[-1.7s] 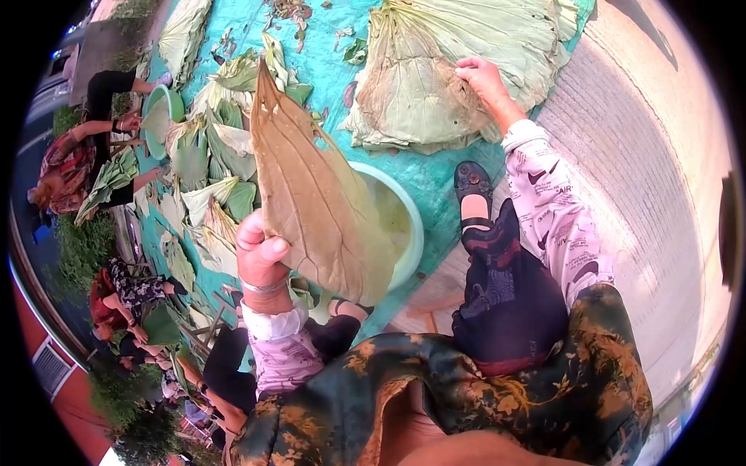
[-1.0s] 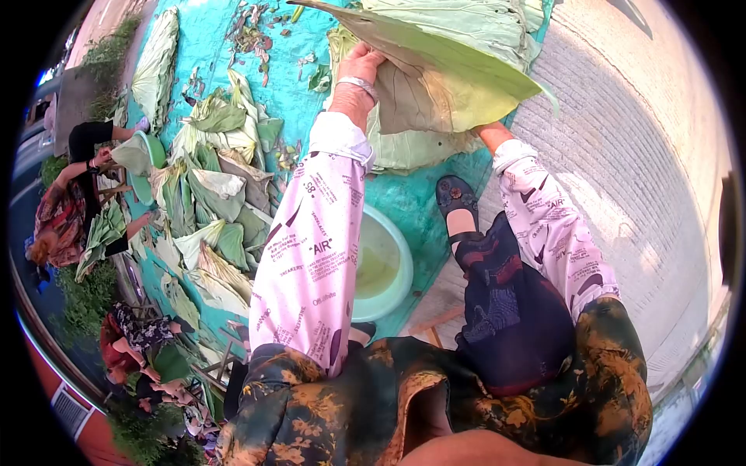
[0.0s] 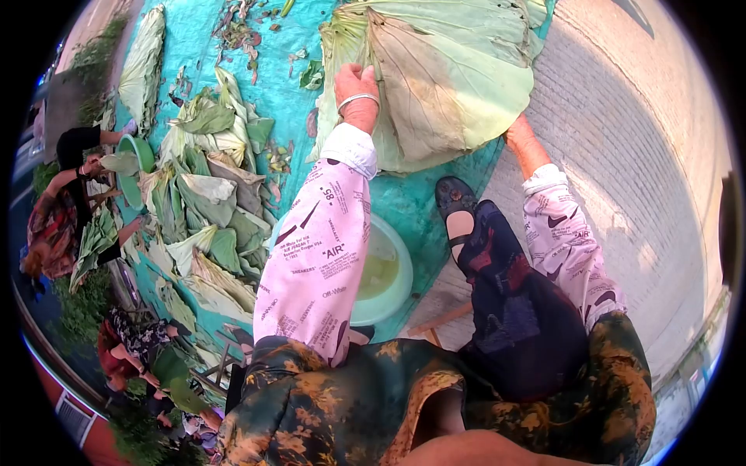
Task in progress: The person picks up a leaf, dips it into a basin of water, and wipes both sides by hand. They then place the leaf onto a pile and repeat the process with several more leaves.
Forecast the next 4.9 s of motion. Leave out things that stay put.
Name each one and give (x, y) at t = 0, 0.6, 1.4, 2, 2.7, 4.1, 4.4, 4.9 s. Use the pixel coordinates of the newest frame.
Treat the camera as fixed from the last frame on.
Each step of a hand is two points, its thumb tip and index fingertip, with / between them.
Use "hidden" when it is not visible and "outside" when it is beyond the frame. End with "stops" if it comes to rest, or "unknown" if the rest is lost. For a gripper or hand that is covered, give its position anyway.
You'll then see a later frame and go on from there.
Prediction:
brown and pale green lotus leaf: (443, 82) (425, 72) (432, 79) (410, 101) stops
left hand: (376, 74)/(359, 69) (347, 58)/(336, 60) (404, 71)/(378, 37) (387, 89)/(370, 67) (406, 134)/(396, 133) (391, 134)/(379, 128) (380, 155)/(369, 148) (411, 171)/(396, 144)
right hand: (492, 98)/(488, 89) (476, 87)/(479, 71) (501, 95)/(508, 92) (448, 110)/(451, 79) (449, 110)/(450, 78) (402, 106)/(397, 76) (401, 110)/(398, 76) (395, 115)/(391, 80)

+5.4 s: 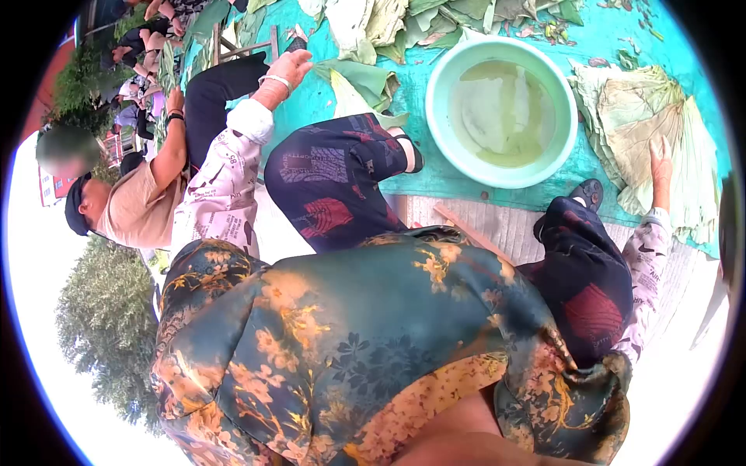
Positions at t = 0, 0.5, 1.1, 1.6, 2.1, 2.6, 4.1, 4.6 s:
ribbed green lotus leaf: hidden hidden hidden (259, 131) (150, 253) (206, 231) (417, 160) (455, 133)
left hand: (318, 66)/(317, 57) (385, 131)/(384, 126) (376, 105)/(374, 102) (272, 98)/(271, 92) (414, 155)/(415, 141) (392, 52)/(395, 30) (381, 57)/(384, 55) (388, 66)/(388, 59)
right hand: (648, 140)/(658, 133) (647, 171)/(653, 150) (520, 144)/(532, 131) (434, 85)/(437, 59) (431, 29)/(424, 22) (439, 78)/(435, 60) (529, 107)/(533, 102) (541, 99)/(547, 96)

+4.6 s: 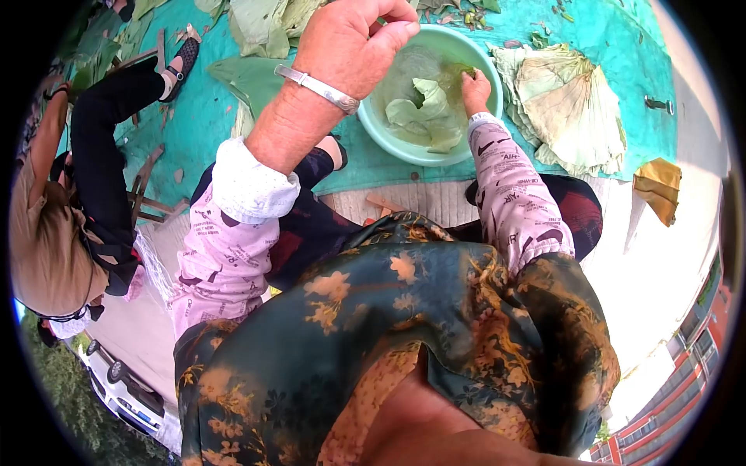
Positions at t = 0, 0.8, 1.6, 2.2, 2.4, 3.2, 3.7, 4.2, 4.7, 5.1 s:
ribbed green lotus leaf: (429, 105) (451, 104) (500, 115) (564, 91) (570, 86) (540, 86) (531, 130) stops
light green lotus leaf: hidden hidden hidden hidden hidden hidden hidden (274, 134) (266, 117) (287, 109)
dark green lotus leaf: (248, 79) (248, 79) (248, 79) (248, 79) (248, 79) (248, 79) (248, 79) (248, 79) (194, 128) (143, 70)
left hand: (412, 25)/(406, 20) (406, 0)/outside outside (435, 37)/(435, 29) (444, 44)/(447, 35) (456, 64)/(462, 53) (435, 117)/(437, 107) (349, 123)/(345, 109) (350, 126)/(350, 105) (273, 42)/(275, 40)
right hand: (463, 72)/(468, 69) (481, 61)/(482, 55) (538, 44)/(535, 34) (606, 71)/(605, 64) (595, 69)/(595, 64) (541, 75)/(554, 65) (475, 38)/(478, 24) (285, 103)/(296, 102) (271, 64)/(269, 66) outside

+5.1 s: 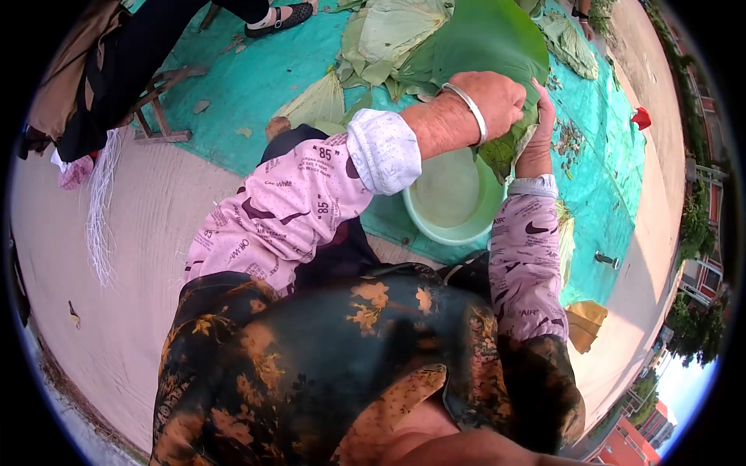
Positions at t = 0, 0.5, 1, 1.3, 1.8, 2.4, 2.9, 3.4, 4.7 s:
light green lotus leaf: (504, 149) (597, 260) (542, 228) (508, 211) (456, 187) (512, 164) (511, 163) (489, 170) (426, 173)
dark green lotus leaf: (484, 49) (608, 137) (537, 116) (524, 102) (506, 129) (510, 101) (497, 72) (497, 71) (486, 132)
left hand: (516, 113)/(507, 108) (530, 72)/(527, 83) (528, 82)/(520, 69) (528, 122)/(519, 109) (524, 119)/(514, 105) (526, 108)/(514, 91) (509, 64)/(500, 53) (510, 55)/(499, 44) (530, 73)/(525, 68)
right hand: (534, 84)/(516, 74) (652, 200)/(651, 178) (589, 166)/(590, 158) (523, 155)/(543, 122) (540, 153)/(531, 129) (546, 158)/(550, 142) (549, 166)/(551, 152) (524, 161)/(525, 152) (457, 196)/(465, 193)

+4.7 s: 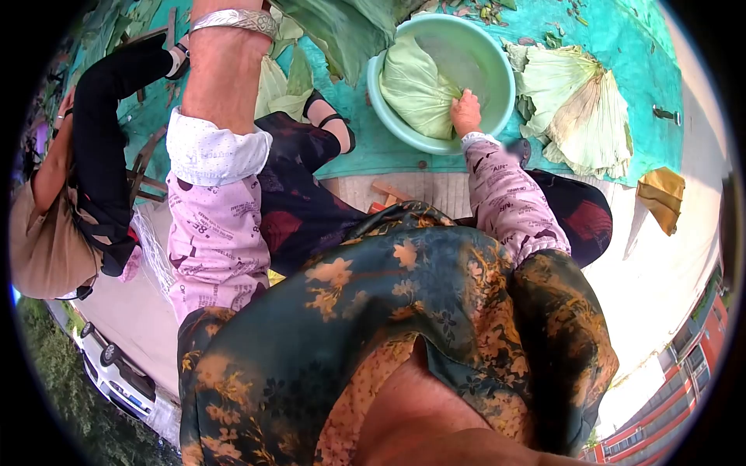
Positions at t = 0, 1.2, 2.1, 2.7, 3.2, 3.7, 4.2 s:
light green lotus leaf: (417, 89) (455, 85) (574, 109) (591, 102) (555, 104) stops
dark green lotus leaf: (344, 29) (347, 36) outside outside outside outside (412, 52)
left hand: outside outside outside outside outside (390, 1)/outside (414, 46)/(419, 21)
right hand: (454, 100)/(464, 92) (482, 78)/(493, 66) (595, 77)/(600, 69) (612, 103)/(613, 97) (574, 95)/(587, 88) outside (488, 14)/outside

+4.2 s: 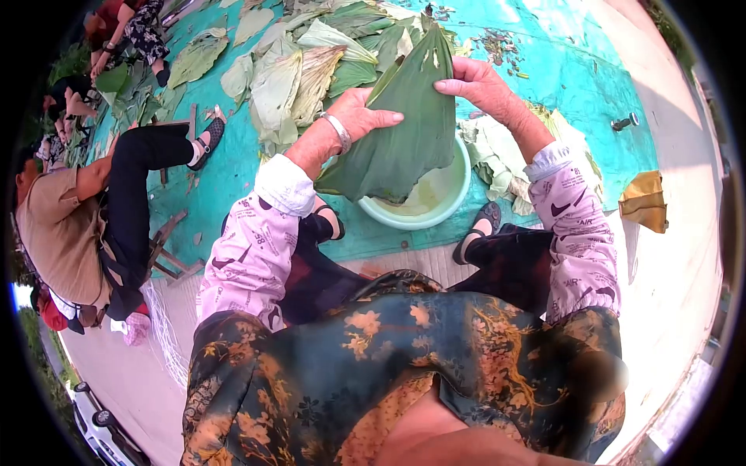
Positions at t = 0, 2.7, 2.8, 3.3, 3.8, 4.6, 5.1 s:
dark green lotus leaf: (402, 122) (426, 163) (426, 163) (424, 161) (430, 152) (442, 135) (520, 104)
yellow-green leaf with dark blotches: hidden (340, 140) (340, 139) (343, 141) (345, 122) (349, 95) (355, 102)
left hand: (403, 117)/(403, 102) (345, 46)/(337, 38) stops
right hand: (441, 86)/(428, 72) (415, 199)/(411, 173) (414, 198)/(411, 173) (405, 173)/(407, 164) unknown

